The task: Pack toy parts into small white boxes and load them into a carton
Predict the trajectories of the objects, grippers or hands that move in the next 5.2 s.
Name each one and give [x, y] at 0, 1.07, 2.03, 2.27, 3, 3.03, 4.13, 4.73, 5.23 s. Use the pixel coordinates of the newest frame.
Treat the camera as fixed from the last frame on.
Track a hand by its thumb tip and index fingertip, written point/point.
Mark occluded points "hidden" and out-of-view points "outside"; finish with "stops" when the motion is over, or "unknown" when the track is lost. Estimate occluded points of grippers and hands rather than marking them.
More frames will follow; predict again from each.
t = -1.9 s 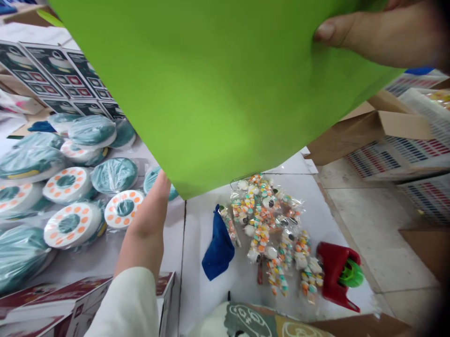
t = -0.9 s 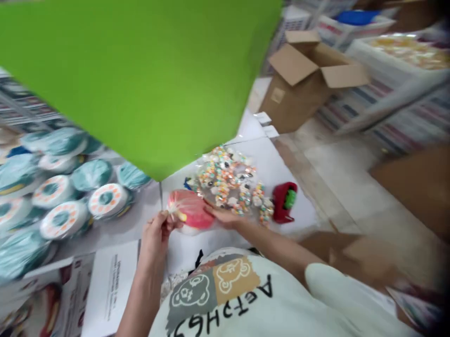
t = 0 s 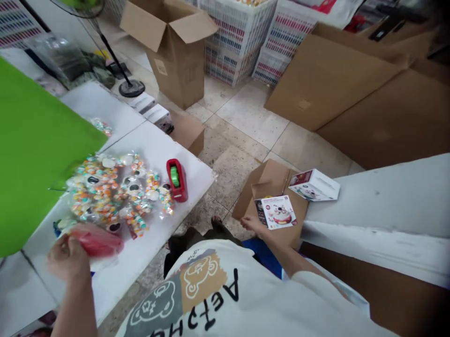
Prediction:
pink and white turntable toy in plastic wrap: hidden [110, 246] [110, 246] [110, 246] [98, 238] [91, 234] [71, 219] stops
small white printed toy box: [314, 185] hidden hidden hidden [149, 253] [143, 258] outside outside outside

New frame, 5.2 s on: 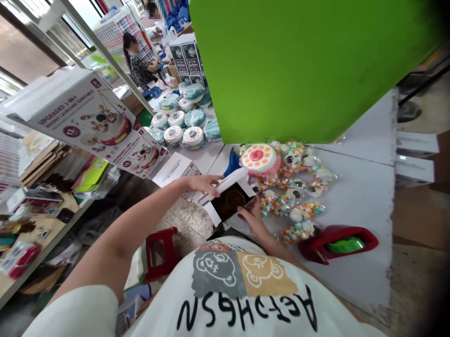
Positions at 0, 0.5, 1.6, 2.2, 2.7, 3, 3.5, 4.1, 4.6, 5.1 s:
pink and white turntable toy in plastic wrap: [259, 159] [259, 159] [266, 161] [222, 173] [226, 201] [224, 200] [224, 200] [227, 196] [223, 198] [220, 190]
small white printed toy box: [231, 199] [214, 192] [195, 180] stops
yellow plastic basket scoop: hidden [233, 200] hidden [192, 203] [196, 198] [214, 184] [211, 181] [227, 216] [209, 213] [208, 206]
left hand: [216, 191]/[222, 176] [201, 179]/[205, 172] unknown
right hand: [239, 206]/[254, 191] [240, 210]/[253, 195] [270, 159]/[281, 154] [236, 182]/[230, 153] [237, 198]/[219, 190] [228, 191]/[222, 166] [261, 191]/[258, 190] [240, 193]/[230, 194] [238, 199]/[221, 190] [230, 194]/[228, 196]

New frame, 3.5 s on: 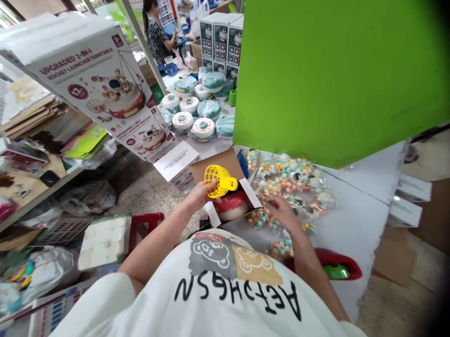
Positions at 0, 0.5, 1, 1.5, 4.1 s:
pink and white turntable toy in plastic wrap: [231, 204] [234, 201] [225, 200] [224, 191] [225, 189]
yellow plastic basket scoop: [219, 181] [228, 220] [210, 213] [211, 206] [220, 174]
left hand: [220, 180]/[224, 184] [230, 212]/[221, 216] [207, 198]/[206, 205] [209, 192]/[204, 200] [218, 178]/[224, 186]
right hand: [265, 202]/[261, 200] [246, 200]/[235, 198] [239, 203]/[224, 191] [233, 197]/[230, 198] [220, 205]/[222, 207]

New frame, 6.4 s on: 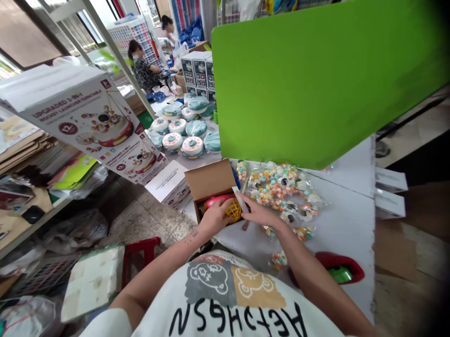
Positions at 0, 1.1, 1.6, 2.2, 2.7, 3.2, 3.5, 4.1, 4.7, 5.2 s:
small white printed toy box: hidden [217, 201] [224, 198] [226, 207] [227, 206] [228, 207] [231, 208] [226, 205] [222, 204] [222, 203]
left hand: [232, 218]/[233, 199] [198, 207]/[196, 194] [206, 201]/[203, 192] [208, 217]/[213, 201] [212, 227]/[220, 211] [218, 226]/[227, 216] [226, 224]/[236, 220] [227, 222]/[236, 219] [228, 223]/[237, 220] [228, 224]/[236, 213]

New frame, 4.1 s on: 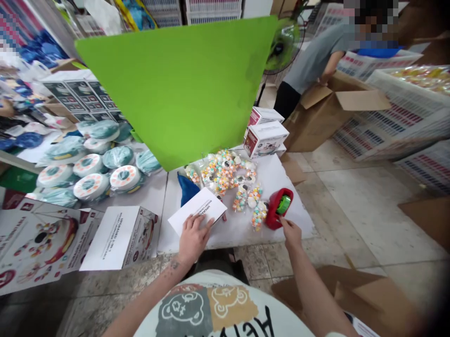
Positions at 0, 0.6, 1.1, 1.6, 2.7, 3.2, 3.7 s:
small white printed toy box: [198, 214] [197, 214] [198, 212] [199, 213] [184, 226] [86, 232] [80, 233]
left hand: [207, 229]/[213, 219] [209, 228]/[214, 219] [209, 228]/[210, 214] [208, 230]/[214, 217] [155, 258]/[137, 238] unknown
right hand: [281, 216]/[281, 219] [275, 224]/[278, 230] [253, 230]/[257, 233] [212, 225]/[216, 229] unknown

